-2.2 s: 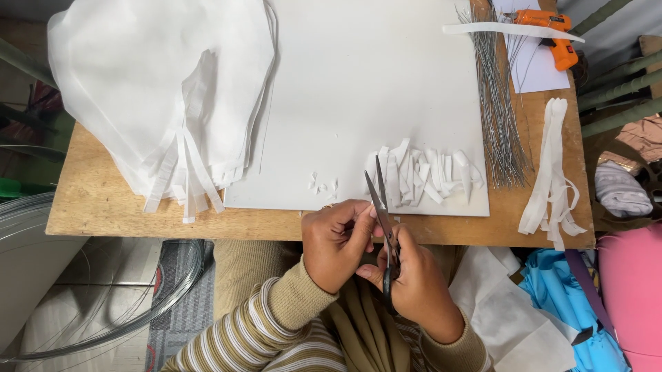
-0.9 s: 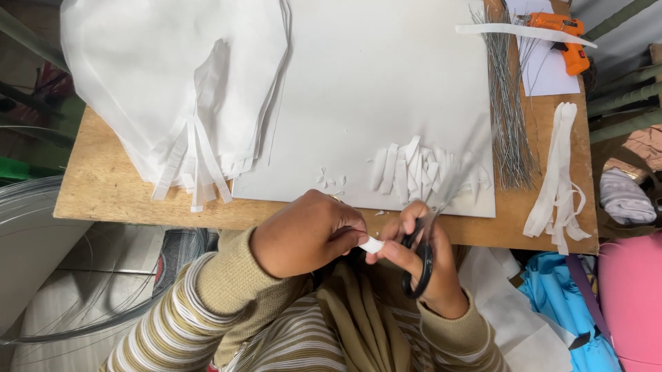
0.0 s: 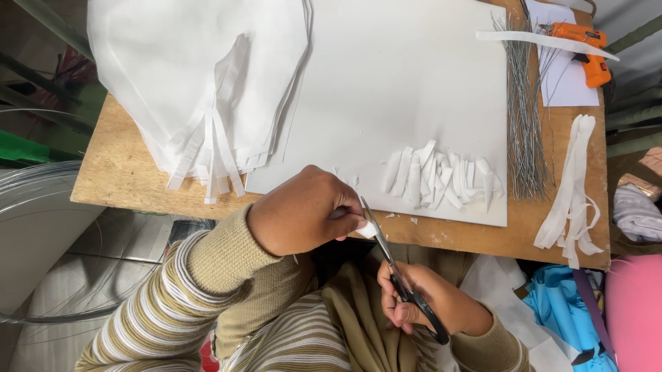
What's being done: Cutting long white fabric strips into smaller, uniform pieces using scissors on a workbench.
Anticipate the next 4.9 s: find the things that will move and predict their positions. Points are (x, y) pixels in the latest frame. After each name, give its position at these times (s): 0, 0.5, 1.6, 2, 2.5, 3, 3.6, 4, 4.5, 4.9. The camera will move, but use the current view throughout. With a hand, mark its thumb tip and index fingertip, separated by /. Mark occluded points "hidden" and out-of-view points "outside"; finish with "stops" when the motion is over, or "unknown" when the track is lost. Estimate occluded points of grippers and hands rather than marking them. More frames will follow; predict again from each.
black-handled scissors: (392, 262) (391, 262) (378, 266) (417, 222) (429, 222) (343, 251) (520, 214) (545, 243) (600, 295) outside
white fabric strip with pointed tip: (366, 230) (365, 230) (344, 235) (353, 248) (341, 258) (318, 283) (213, 115) hidden hidden hidden
bundle of long white fabric strips: (215, 122) (215, 122) (215, 122) (215, 122) (215, 122) (215, 122) (215, 122) (235, 122) (273, 118) (590, 277)
left hand: (361, 223)/(364, 228) (361, 223)/(360, 231) (340, 229)/(336, 238) (349, 245)/(347, 252) (316, 277)/(316, 296) (318, 289)/(325, 257) (209, 40)/(224, 72) (246, 54)/(200, 47) (271, 60)/(279, 79) outside/(636, 234)
right hand: (391, 311)/(396, 296) (385, 307)/(400, 297) (371, 307)/(393, 297) (368, 254)/(395, 247) (380, 239)/(415, 238) (337, 271)/(356, 258) (467, 238)/(485, 237) (493, 253)/(515, 258) (550, 287)/(575, 298) (623, 354)/(647, 361)

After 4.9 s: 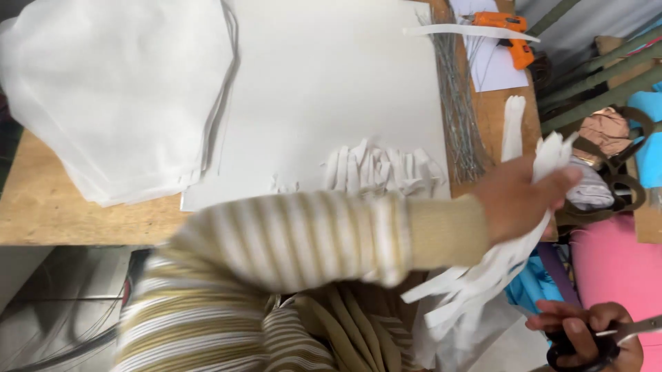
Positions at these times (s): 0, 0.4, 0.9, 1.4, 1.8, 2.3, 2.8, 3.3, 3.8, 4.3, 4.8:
black-handled scissors: (612, 335) (627, 354) (613, 352) (541, 281) (450, 239) (405, 187) (399, 181) (418, 179) (418, 181) (428, 203) (420, 184)
bundle of long white fabric strips: (502, 253) (529, 194) (490, 157) stops
white fabric strip: hidden hidden hidden hidden hidden (330, 164) (328, 182) (347, 200) (345, 216) (332, 219) (347, 219)
left hand: (574, 165)/(547, 206) (557, 121)/(532, 126) (607, 57)/(515, 70) (371, 162)/(376, 134) (334, 182)/(333, 152) (321, 159)/(314, 156) (323, 178)/(311, 171) (341, 191)/(340, 194) (319, 206)/(322, 204) (327, 203)/(329, 206) (326, 217)/(327, 217)
right hand: (571, 322)/(592, 326) (584, 336)/(603, 346) (573, 338)/(592, 345) (496, 278)/(517, 285) (415, 257)/(433, 255) (361, 197)/(390, 194) (345, 188)/(385, 183) (359, 191)/(398, 189) (357, 190)/(396, 188) (373, 213)/(406, 209) (362, 199)/(396, 197)

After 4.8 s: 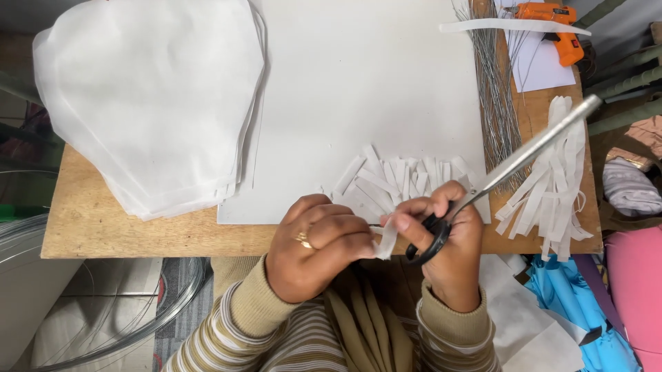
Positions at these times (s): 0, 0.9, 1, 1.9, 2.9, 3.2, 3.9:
black-handled scissors: (463, 202) (401, 234) (398, 232) (436, 202) (454, 212) (471, 220) (463, 227)
white fabric strip: (387, 240) (304, 270) (305, 274) (356, 253) (357, 241) (337, 223) (374, 240)
white fabric strip: (376, 230) (376, 230) (376, 230) (372, 212) (362, 228) (378, 214) hidden
left hand: (368, 240)/(368, 241) (319, 247)/(322, 243) (331, 238)/(337, 236) (377, 221)/(378, 206) (370, 214)/(369, 215) (336, 190)/(340, 193) (367, 214)/(375, 215)
right hand: (400, 216)/(436, 214) (387, 236)/(408, 231) (387, 235)/(407, 238) (382, 220)/(415, 217) (392, 210)/(429, 217) (409, 213)/(446, 219) (395, 237)/(434, 235)

